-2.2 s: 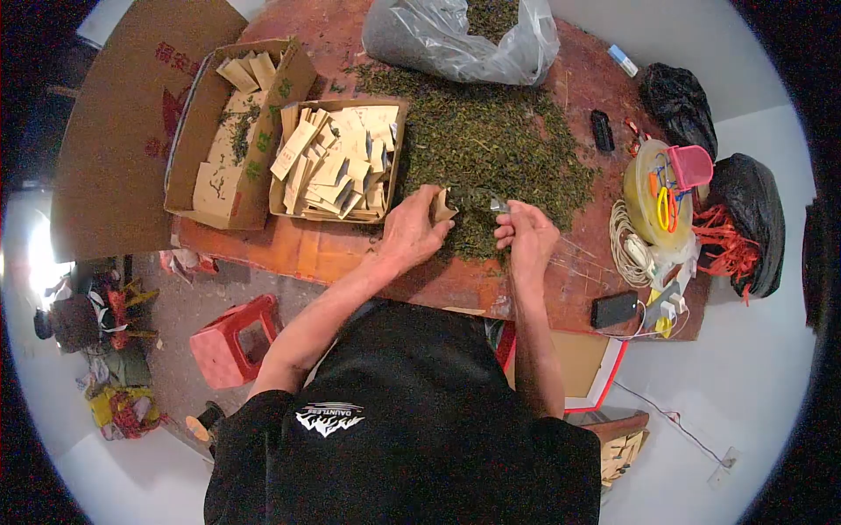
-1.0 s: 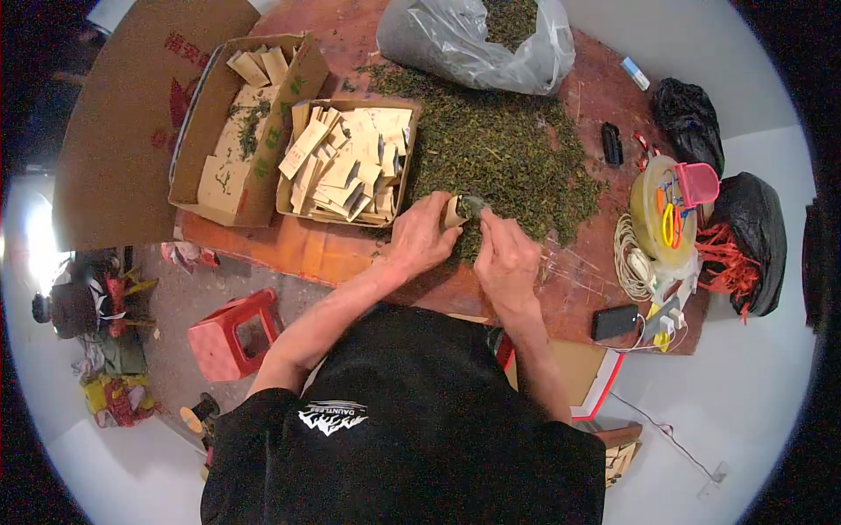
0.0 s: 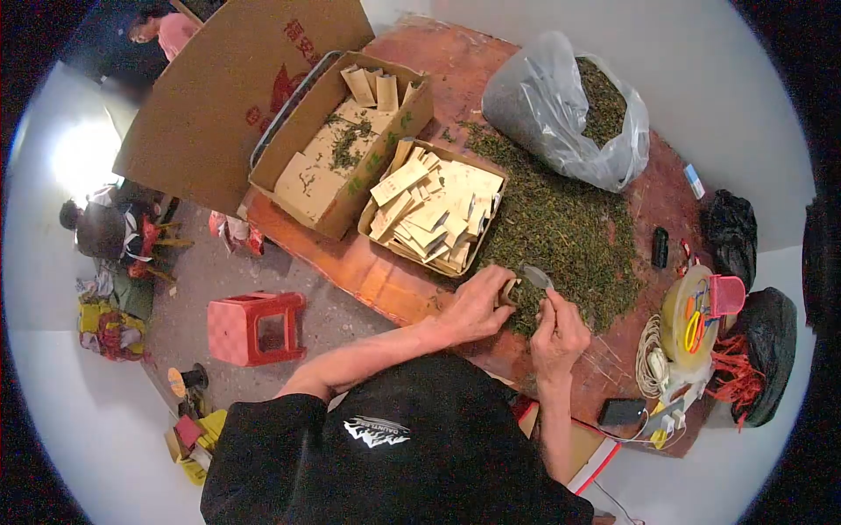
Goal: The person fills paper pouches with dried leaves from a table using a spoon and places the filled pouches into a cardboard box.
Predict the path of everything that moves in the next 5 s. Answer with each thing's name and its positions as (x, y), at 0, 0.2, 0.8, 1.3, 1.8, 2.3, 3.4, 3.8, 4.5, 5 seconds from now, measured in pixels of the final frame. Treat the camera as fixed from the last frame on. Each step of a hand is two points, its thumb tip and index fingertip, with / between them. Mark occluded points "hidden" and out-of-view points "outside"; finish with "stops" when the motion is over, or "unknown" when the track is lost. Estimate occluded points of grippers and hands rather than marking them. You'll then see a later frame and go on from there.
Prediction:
clear plastic spoon: (539, 280) (538, 288) (534, 291) (539, 289) (542, 287) (543, 296) (532, 280) (530, 275) (526, 271) (543, 293)
brown paper pouch: (507, 291) (497, 305) (481, 317) (439, 281) (321, 134) (336, 107) (351, 82) stops
left hand: (509, 309)/(512, 276) (499, 323)/(503, 289) (474, 328)/(484, 304) (446, 295)/(444, 256) (338, 152)/(324, 140) (347, 117)/(333, 107) (363, 95)/(348, 85) (358, 100)/(337, 85) (402, 194)/(399, 161) (411, 200)/(397, 173)
right hand: (554, 303)/(550, 290) (550, 310)/(548, 297) (549, 311)/(545, 298) (552, 308)/(551, 294) (554, 308)/(554, 295) (550, 318)/(553, 306) (540, 301)/(544, 289) (537, 295)/(542, 284) (536, 289)/(538, 277) (554, 311)/(555, 299)

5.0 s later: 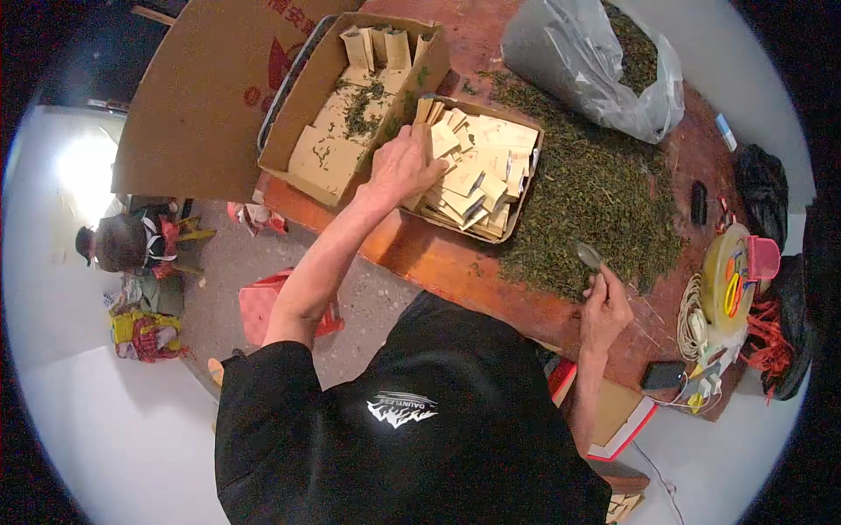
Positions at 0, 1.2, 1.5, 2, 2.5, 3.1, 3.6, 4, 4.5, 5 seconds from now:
clear plastic spoon: (590, 257) (620, 270) (646, 266) (634, 248) (629, 253) (623, 254) (619, 254) (618, 255) (617, 255) (600, 254)
brown paper pouch: (440, 142) (459, 147) (532, 222) (554, 266) (554, 259) (561, 254) (558, 253) stops
left hand: (440, 163)/(420, 135) (467, 170)/(457, 134) (543, 248)/(540, 208) (559, 285)/(565, 248) (559, 278)/(560, 243) (565, 276)/(566, 240) (563, 275)/(563, 241) (561, 271)/(562, 238) stops
right hand: (602, 277)/(603, 263) (630, 285)/(631, 274) (654, 279)/(655, 271) (642, 246)/(639, 241) (639, 251)/(633, 247) (635, 253)/(629, 250) (631, 253)/(624, 249) (631, 254)/(624, 250) (635, 254)/(626, 248) (611, 257)/(606, 251)

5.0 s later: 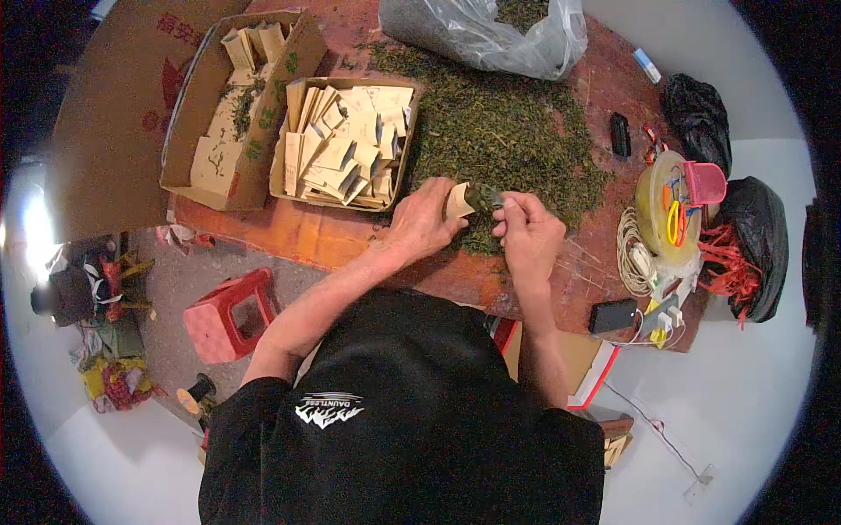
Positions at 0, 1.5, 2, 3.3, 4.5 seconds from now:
clear plastic spoon: (495, 199) (521, 209) (529, 210) (490, 208) (475, 206)
right hand: (507, 200)/(502, 196) (533, 209)/(528, 205) (541, 208)/(535, 204) (503, 210)/(501, 203) (491, 229)/(486, 216)

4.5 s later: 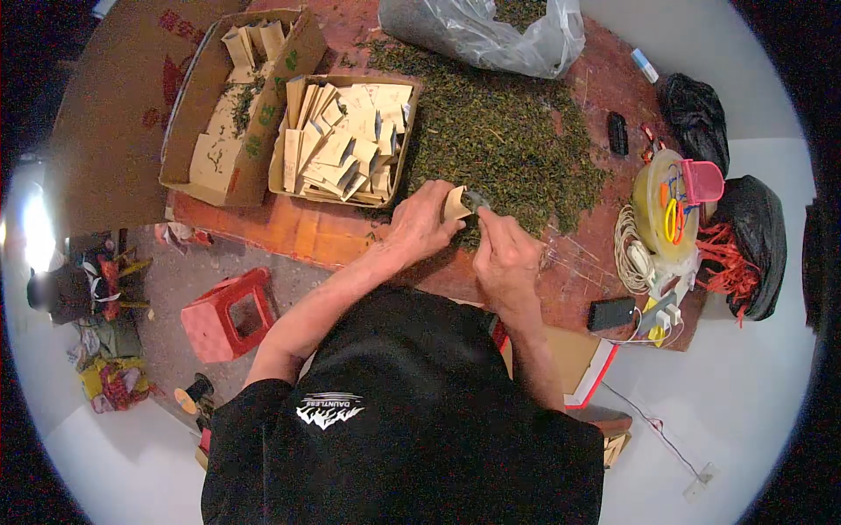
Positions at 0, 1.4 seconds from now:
brown paper pouch: (455, 205) (405, 237)
left hand: (459, 221)/(452, 190) (415, 252)/(406, 221)

